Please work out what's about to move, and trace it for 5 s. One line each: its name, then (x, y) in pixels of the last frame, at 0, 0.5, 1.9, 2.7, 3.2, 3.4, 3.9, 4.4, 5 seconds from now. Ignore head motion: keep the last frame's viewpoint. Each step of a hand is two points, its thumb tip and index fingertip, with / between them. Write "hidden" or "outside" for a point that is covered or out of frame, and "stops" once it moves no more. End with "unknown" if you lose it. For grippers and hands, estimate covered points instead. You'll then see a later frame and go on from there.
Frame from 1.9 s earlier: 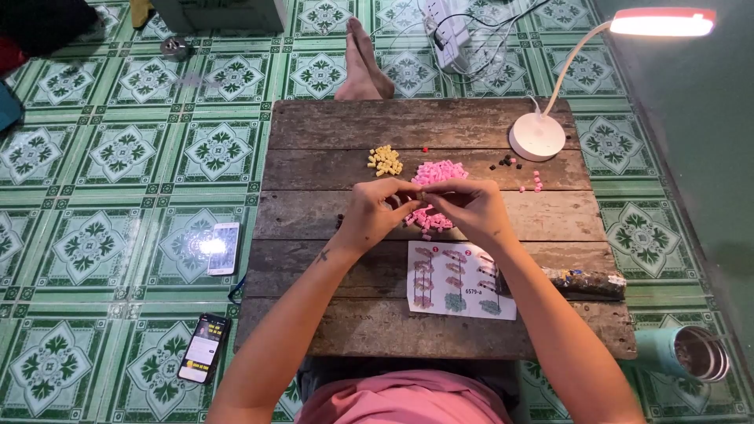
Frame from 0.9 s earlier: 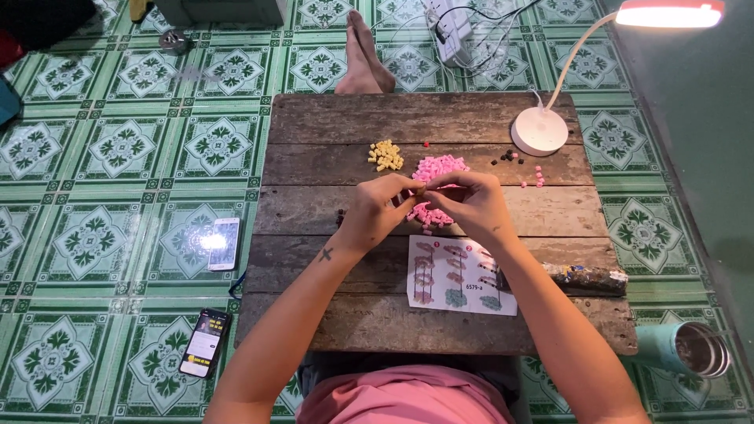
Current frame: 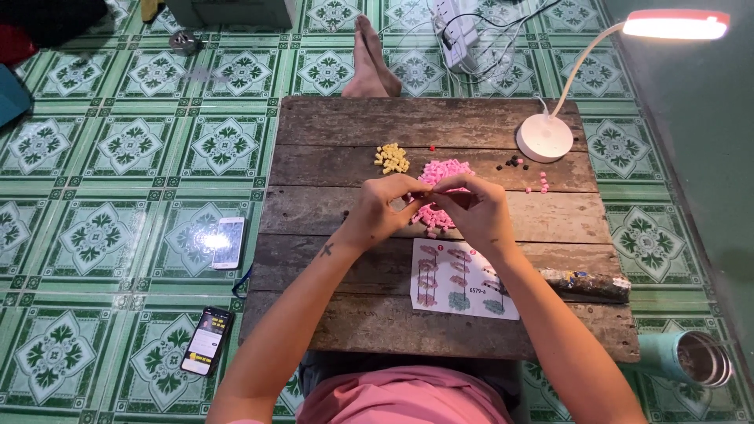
left hand: (427, 199)/(433, 191) (362, 172)/(362, 167) (422, 197)/(422, 192) (419, 196)/(422, 181) (428, 197)/(425, 180) stops

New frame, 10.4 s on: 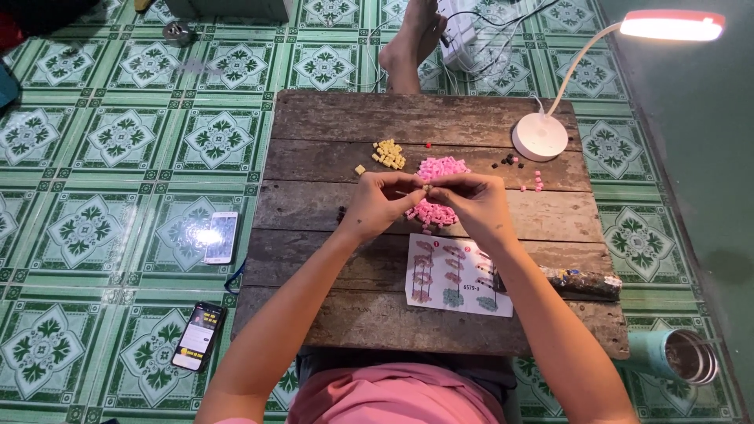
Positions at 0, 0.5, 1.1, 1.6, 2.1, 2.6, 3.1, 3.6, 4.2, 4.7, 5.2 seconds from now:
small yellow brick assembly: (426, 187) (427, 188) (426, 183) (426, 182) (426, 184) (426, 185) (427, 189) (352, 140) (348, 167) (336, 166) (337, 168)
left hand: (425, 196)/(426, 183) (427, 198)/(427, 185) (427, 192)/(427, 180) (426, 188)/(425, 175) (427, 192)/(428, 180) (426, 194)/(427, 180) (424, 197)/(428, 185) (345, 146)/(351, 136) (357, 163)/(354, 156) (344, 164)/(342, 158) (405, 225)/(407, 220)
right hand: (426, 190)/(430, 179) (423, 194)/(427, 182) (430, 185)/(433, 176) (429, 188)/(431, 178) (428, 188)/(430, 178) (424, 190)/(429, 177) (422, 193)/(428, 181) (437, 181)/(432, 169) (435, 190)/(431, 180) (471, 188)/(467, 178) (441, 234)/(441, 224)

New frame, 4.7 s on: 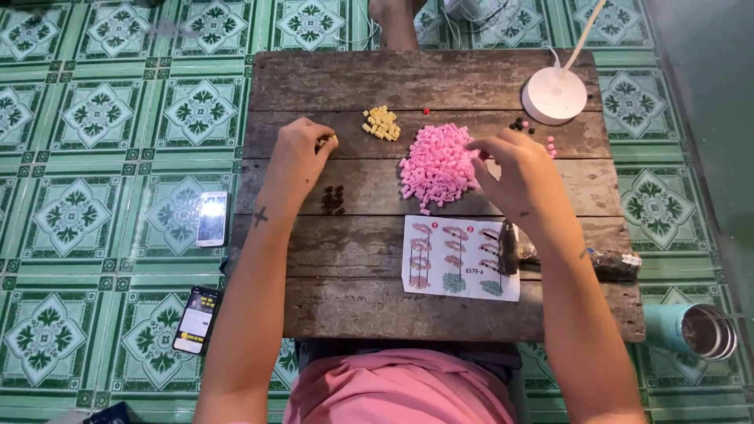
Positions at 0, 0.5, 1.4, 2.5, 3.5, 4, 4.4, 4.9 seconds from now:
left hand: (333, 138)/(331, 132) (402, 206)/(404, 200) (401, 191)/(401, 194) (407, 292)/(413, 280) (409, 288)/(408, 280) stops
right hand: (476, 162)/(471, 151) (442, 215)/(442, 204) (440, 216)/(435, 207) (450, 291)/(446, 283) (426, 292)/(420, 286) stops

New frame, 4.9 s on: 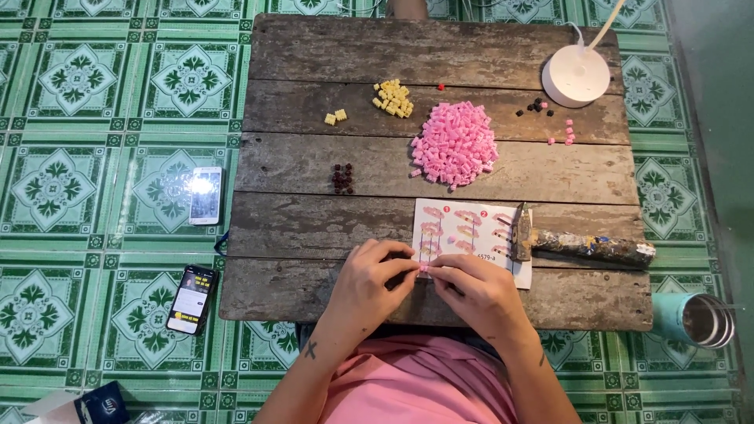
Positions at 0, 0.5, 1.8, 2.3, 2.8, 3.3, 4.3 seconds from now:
tiny pink brick: (451, 240) (451, 240) hidden hidden (434, 260) (431, 258) hidden
right hand: (436, 273)/(431, 272) (435, 271)/(431, 272) (447, 261)/(445, 258) (445, 266)/(444, 264) (437, 264)/(436, 264) (438, 263)/(438, 262) (443, 207)/(434, 194)

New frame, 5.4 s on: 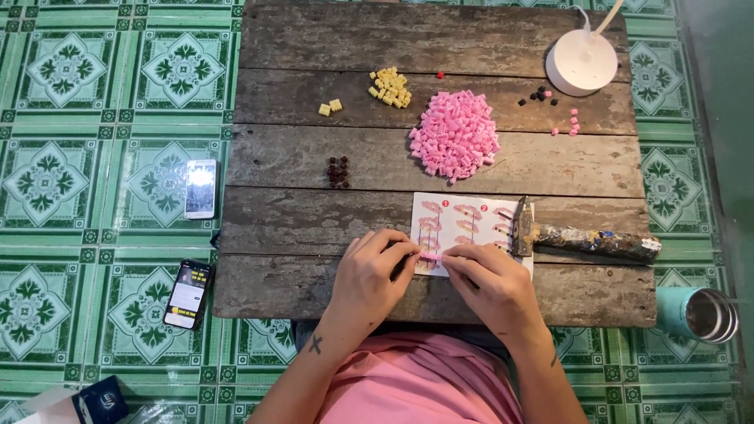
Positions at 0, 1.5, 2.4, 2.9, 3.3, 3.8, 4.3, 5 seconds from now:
small pink brick assembly: (428, 256) (426, 253) (427, 255) (441, 264) (431, 256) (427, 245) (411, 238) (415, 239)
tiny pink brick: hidden hidden hidden hidden hidden (420, 171) (421, 207) (418, 235)
left hand: (416, 255)/(417, 253) (414, 252)/(418, 249) (414, 255)/(415, 251) (435, 267)/(441, 262) (432, 262)/(439, 251) (426, 254)/(429, 225) (414, 247)/(409, 228) (418, 245)/(413, 237)
right hand: (448, 259)/(442, 260) (448, 264)/(439, 260) (445, 268)/(447, 269) (438, 175)/(438, 169) (434, 178)/(436, 169) (427, 183)/(428, 179) (429, 212)/(416, 200) (422, 242)/(414, 230)

